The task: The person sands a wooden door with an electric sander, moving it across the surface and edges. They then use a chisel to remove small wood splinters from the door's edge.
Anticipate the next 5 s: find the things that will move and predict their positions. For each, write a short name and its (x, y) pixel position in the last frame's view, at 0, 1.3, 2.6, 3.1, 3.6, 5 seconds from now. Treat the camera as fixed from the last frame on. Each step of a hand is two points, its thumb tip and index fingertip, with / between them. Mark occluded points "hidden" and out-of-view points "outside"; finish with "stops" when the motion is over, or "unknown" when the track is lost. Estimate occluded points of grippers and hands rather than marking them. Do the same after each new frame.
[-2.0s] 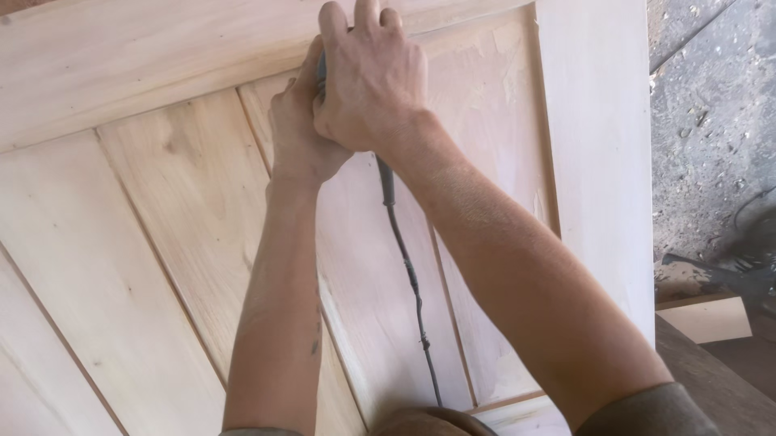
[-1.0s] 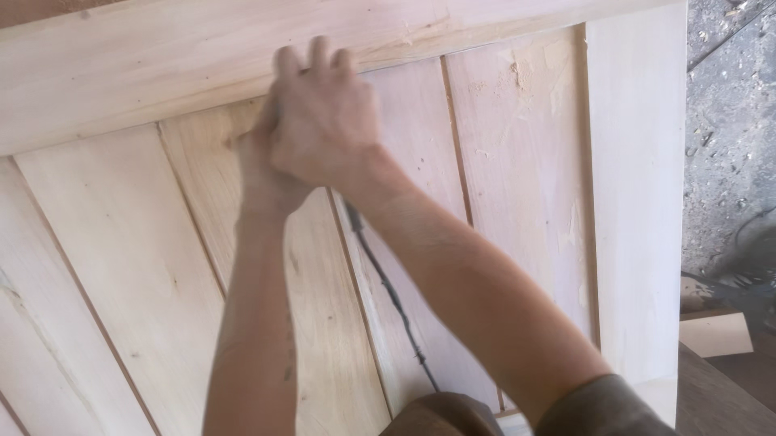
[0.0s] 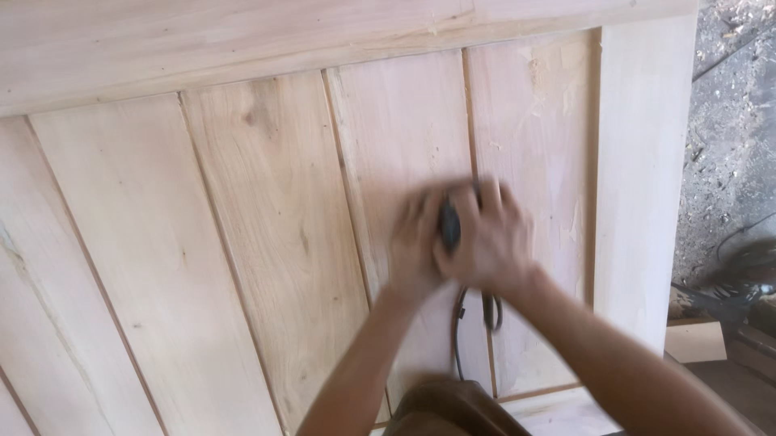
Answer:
blue electric palm sander: (461, 225) (467, 141) (490, 196) (474, 149) (397, 141) (453, 325)
black power cord: (460, 315) (460, 315) (460, 315) (460, 315) (460, 315) (402, 356)
left hand: (459, 225)/(442, 185) (463, 180)/(441, 129) (472, 157)/(463, 110) (460, 167)/(447, 122) (391, 171)/(372, 129) (450, 417)/(436, 400)
right hand: (441, 230)/(455, 189) (451, 165)/(476, 130) (469, 180)/(500, 138) (458, 163)/(489, 128) (384, 148)/(414, 116) (444, 349)/(460, 296)

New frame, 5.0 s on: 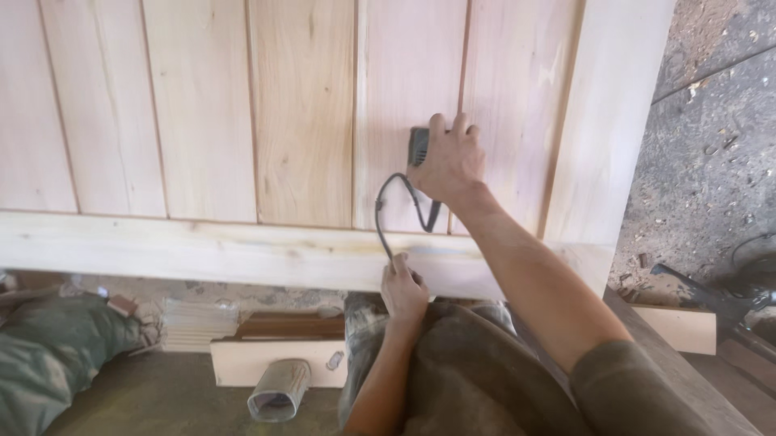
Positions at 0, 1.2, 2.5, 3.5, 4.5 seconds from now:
blue electric palm sander: (429, 149) (732, 257) outside (560, 20) (485, 43)
black power cord: (382, 200) (619, 306) outside (657, 47) (581, 58)
left hand: (414, 275)/(405, 256) (457, 267)/(447, 258) outside outside (614, 144)/(607, 143)
right hand: (416, 171)/(442, 123) (740, 275)/outside outside (594, 28)/outside (505, 19)/(458, 43)

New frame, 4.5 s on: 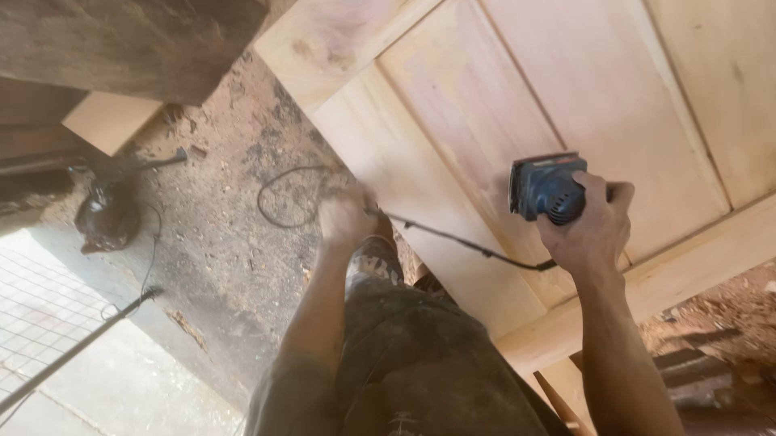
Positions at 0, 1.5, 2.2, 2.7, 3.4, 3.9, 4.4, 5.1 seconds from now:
blue electric palm sander: (549, 190) (432, 51) (475, 17) (424, 53) (429, 54) (424, 54) (426, 63) (460, 98)
black power cord: (443, 235) (443, 188) (445, 169) (440, 170) (437, 169) (436, 168) (434, 166) (440, 170)
left hand: (363, 207)/(367, 204) (391, 130)/(371, 103) (392, 125)/(372, 98) (393, 122)/(370, 93) (395, 122)/(375, 92) (397, 122)/(375, 92) (396, 123)/(374, 91) (400, 128)/(379, 98)
right hand: (545, 214)/(578, 174) (434, 87)/(443, 16) (474, 50)/outside (426, 82)/(430, 7) (433, 85)/(438, 11) (428, 88)/(439, 11) (425, 85)/(431, 13) (466, 134)/(478, 71)

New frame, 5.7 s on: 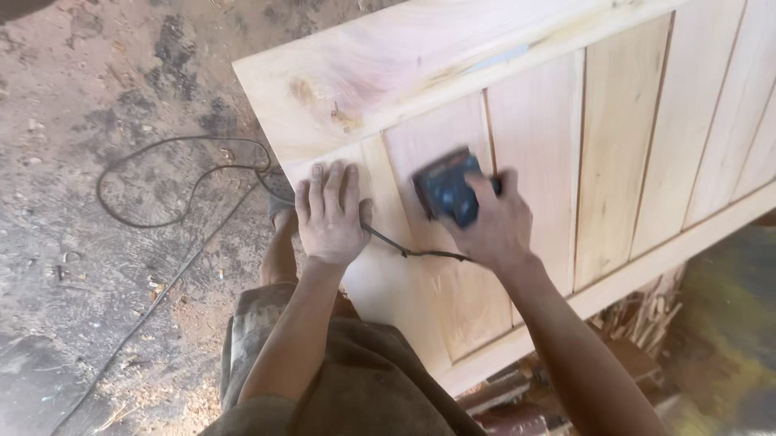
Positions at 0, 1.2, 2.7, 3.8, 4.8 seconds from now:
blue electric palm sander: (451, 188) (447, 238) (467, 344) (434, 202) (430, 183)
black power cord: (405, 252) (401, 264) (394, 393) (386, 272) (376, 207)
left hand: (366, 198)/(352, 165) (375, 200)/(350, 167) (366, 365)/(355, 352) (344, 273)/(354, 251) (342, 140)/(310, 103)
right hand: (443, 219)/(465, 174) (439, 264)/(461, 225) (453, 369)/(468, 347) (428, 216)/(453, 192) (421, 203)/(445, 166)

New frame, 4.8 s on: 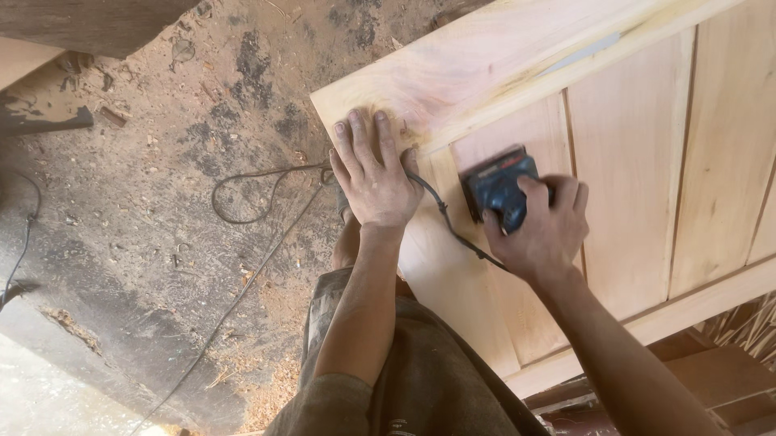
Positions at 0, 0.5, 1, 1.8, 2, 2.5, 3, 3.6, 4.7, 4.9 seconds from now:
blue electric palm sander: (502, 189) (511, 209) (522, 162) (551, 160) (555, 130) (550, 254) (543, 312) (530, 321) (537, 317) (529, 327)
black power cord: (444, 212) (447, 199) (452, 156) (462, 170) (465, 157) (463, 236) (466, 364) (457, 378) (466, 373) (460, 370)
left hand: (410, 146)/(380, 112) (412, 130)/(362, 78) (419, 86)/(355, 40) (425, 106)/(373, 48) (428, 99)/(373, 42) (439, 163)/(419, 116) (432, 324)/(425, 292) (403, 370)/(419, 354) (399, 374)/(397, 359) (393, 371)/(391, 358)
right hand: (492, 208)/(519, 171) (504, 230)/(533, 201) (508, 185)/(547, 150) (540, 186)/(569, 141) (543, 165)/(576, 121) (539, 272)/(583, 254) (531, 326)/(567, 317) (519, 334)/(548, 319) (530, 343)/(555, 318) (518, 343)/(539, 325)

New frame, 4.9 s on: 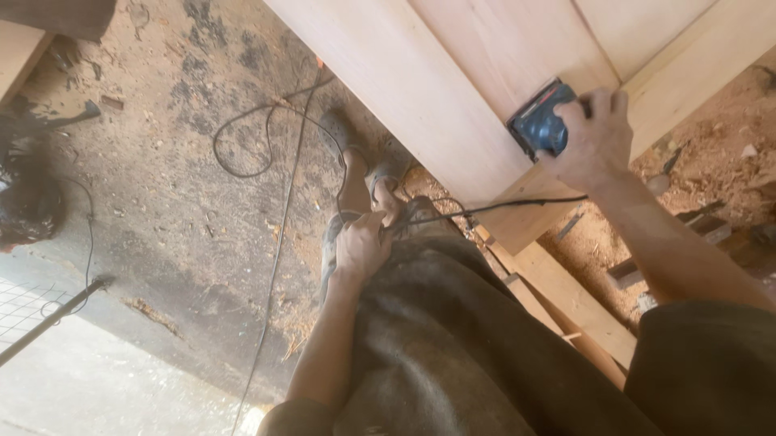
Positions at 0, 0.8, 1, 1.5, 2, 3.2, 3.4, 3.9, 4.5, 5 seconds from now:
blue electric palm sander: (546, 122) (567, 112) (554, 122) (560, 115) (591, 115) (191, 250) (162, 266) (181, 245) (165, 177) (95, 48)
black power cord: (473, 211) (473, 213) (470, 213) (469, 211) (447, 160) (126, 82) (121, 83) (160, 95) (109, 74) outside
left hand: (390, 231)/(385, 217) (390, 232)/(382, 220) (384, 229)/(378, 216) (383, 228)/(379, 212) (360, 167)/(350, 147) outside outside outside outside outside
right hand: (541, 154)/(556, 112) (556, 144)/(577, 108) (553, 152)/(570, 118) (560, 154)/(582, 107) (587, 129)/(618, 114) (185, 271)/(206, 288) (157, 290)/(172, 300) (175, 273)/(188, 275) (161, 187)/(179, 228) (71, 36)/(108, 115)

